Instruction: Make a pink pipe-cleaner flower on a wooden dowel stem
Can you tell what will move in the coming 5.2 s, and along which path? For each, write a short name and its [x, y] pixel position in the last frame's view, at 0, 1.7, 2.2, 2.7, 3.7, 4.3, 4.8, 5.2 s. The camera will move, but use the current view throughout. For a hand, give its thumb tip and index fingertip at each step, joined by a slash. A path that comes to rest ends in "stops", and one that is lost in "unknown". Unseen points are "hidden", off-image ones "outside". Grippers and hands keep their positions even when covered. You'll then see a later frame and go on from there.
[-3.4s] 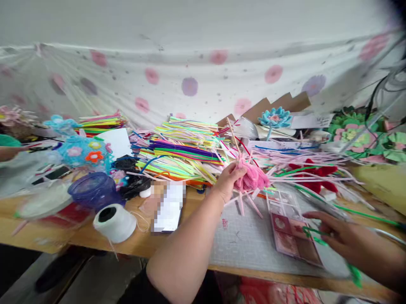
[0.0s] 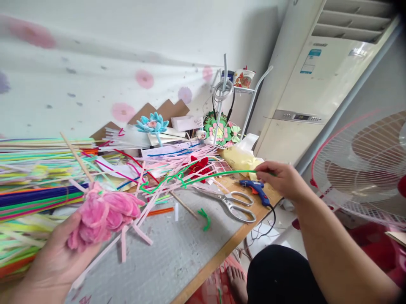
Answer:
pink pipe-cleaner flower on a wooden dowel: [103, 215] hidden hidden [120, 219] [124, 227] [142, 242] [147, 246] [149, 252]
long green pipe cleaner: [217, 175] [197, 176] stops
light pink pipe cleaner: hidden hidden hidden hidden [166, 137] [138, 225] [141, 233] [164, 230]

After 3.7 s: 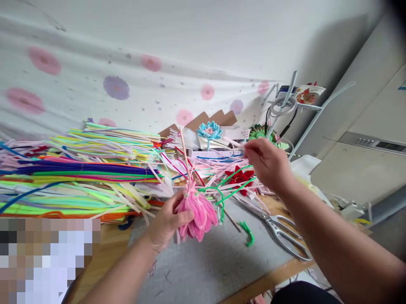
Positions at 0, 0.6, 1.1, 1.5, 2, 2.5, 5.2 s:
pink pipe-cleaner flower on a wooden dowel: [196, 212] [207, 231] [213, 236] [216, 242] [219, 250] [221, 256] outside
light pink pipe cleaner: [236, 144] [206, 215] [207, 222] [232, 227] [223, 223] [218, 224] [210, 223]
left hand: [194, 212]/[196, 194] [213, 237]/[210, 209] [217, 244]/[216, 212] [220, 245]/[221, 216] [220, 245]/[226, 228] [228, 246]/[230, 238] outside
right hand: [247, 152]/[240, 152] [229, 226]/[213, 218] [232, 233]/[213, 226] [235, 220]/[235, 220] [224, 221]/[226, 219] [218, 223]/[218, 220] [212, 178]/[208, 180]

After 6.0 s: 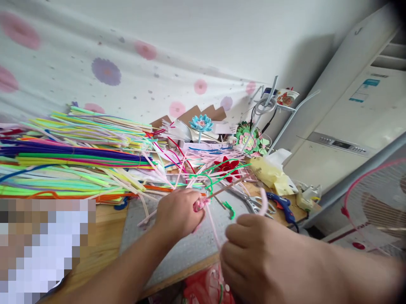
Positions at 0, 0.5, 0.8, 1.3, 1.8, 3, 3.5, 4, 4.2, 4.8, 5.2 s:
pink pipe-cleaner flower on a wooden dowel: [200, 205] [207, 217] [196, 201] [204, 215] [194, 199] [197, 235] [198, 243] [199, 242] [201, 245] [205, 255] [208, 235]
light pink pipe cleaner: [217, 238] [213, 192] [217, 202] [201, 199] [210, 197] [211, 191] [201, 187] [205, 176] [216, 165] [195, 205] [218, 171]
left hand: [199, 205]/[201, 206] [207, 215]/[211, 207] [194, 199]/[198, 189] [203, 213]/[202, 210] [195, 197]/[196, 190] [207, 228]/[215, 220] [208, 234]/[219, 229] [209, 233]/[220, 230] [204, 233]/[221, 230] [209, 246]/[231, 242] [212, 229]/[222, 222]
right hand: [223, 282]/[238, 284] [216, 177]/[215, 179] [231, 210]/[230, 214] [199, 180]/[201, 184] [221, 205]/[222, 210] [227, 177]/[224, 179] [239, 184]/[233, 178] [217, 201]/[211, 201] [220, 200]/[225, 194] [193, 203]/[188, 201] [212, 197]/[210, 200]

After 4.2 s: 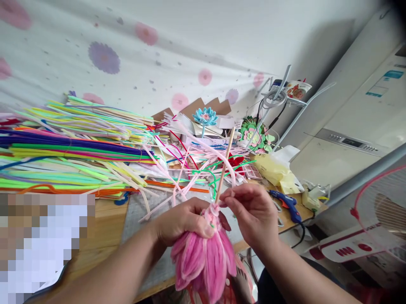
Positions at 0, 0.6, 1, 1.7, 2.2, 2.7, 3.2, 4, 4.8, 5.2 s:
pink pipe-cleaner flower on a wooden dowel: [206, 249] [211, 260] [213, 236] [203, 206] [209, 237] [224, 248] outside outside outside [265, 292]
light pink pipe cleaner: [223, 160] [200, 205] [223, 167] [177, 185] [215, 202] [269, 200] [293, 241] [303, 245] outside [276, 256]
left hand: [210, 236]/[228, 232] [215, 250]/[239, 245] [218, 230]/[228, 222] [201, 205]/[198, 208] [217, 236]/[220, 228] [230, 224]/[224, 231] outside/[285, 297] outside [254, 295]/outside [266, 297]/[247, 282]
right hand: [227, 199]/[233, 193] [197, 202]/[191, 200] [217, 195]/[215, 198] [205, 192]/[210, 198] [214, 196]/[216, 197] [266, 237]/[254, 238] [309, 264]/[302, 263] [317, 302]/[323, 302] outside [284, 273]/[282, 273]

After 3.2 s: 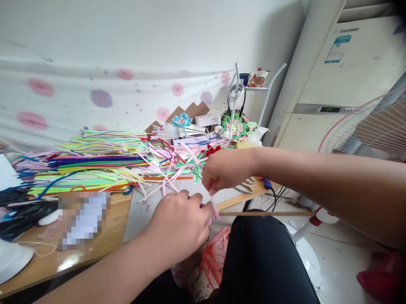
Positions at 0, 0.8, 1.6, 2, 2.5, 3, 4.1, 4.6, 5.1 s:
pink pipe-cleaner flower on a wooden dowel: [211, 216] [194, 247] [182, 233] [195, 212] [177, 237] [188, 242] [176, 236] [184, 234] [197, 221]
light pink pipe cleaner: [206, 182] [205, 180] [216, 216] [195, 190] [183, 209] [184, 214] [175, 220] [181, 206] [200, 205]
left hand: [205, 217]/[207, 213] [200, 214]/[197, 224] [186, 212]/[182, 218] [191, 211]/[188, 211] [179, 222]/[183, 212] [193, 219]/[192, 227] [181, 234]/[180, 219] [192, 218]/[194, 203] [199, 210]/[203, 201]
right hand: [212, 191]/[212, 193] [207, 203]/[216, 206] [205, 219]/[201, 219] [197, 196]/[200, 199] [185, 203]/[189, 210] [188, 218]/[192, 223] [166, 217]/[174, 216] [193, 212]/[187, 216] [205, 208]/[198, 211]

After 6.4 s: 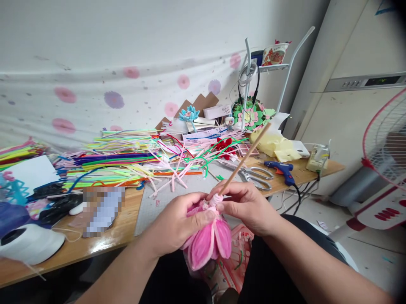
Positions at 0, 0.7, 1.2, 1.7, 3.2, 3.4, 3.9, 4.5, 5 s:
pink pipe-cleaner flower on a wooden dowel: [208, 230] [210, 232] [212, 240] [214, 249] [208, 226] [206, 222] [208, 230] [208, 222] [212, 210]
light pink pipe cleaner: [216, 202] [209, 204] [208, 211] [211, 212] [210, 204] [208, 201] [207, 203] [203, 199] [209, 194]
left hand: [217, 211]/[221, 203] [208, 208]/[205, 211] [208, 214]/[206, 223] [208, 213]/[205, 222] [214, 226]/[214, 214] [211, 223]/[214, 211] [216, 223]/[216, 205] [215, 219]/[212, 198] [210, 211]/[208, 186]
right hand: [214, 208]/[210, 203] [212, 218]/[208, 202] [211, 225]/[204, 213] [216, 229]/[210, 211] [214, 209]/[213, 216] [213, 204]/[211, 216] [208, 206]/[211, 208] [216, 198]/[211, 199] [200, 237]/[211, 182]

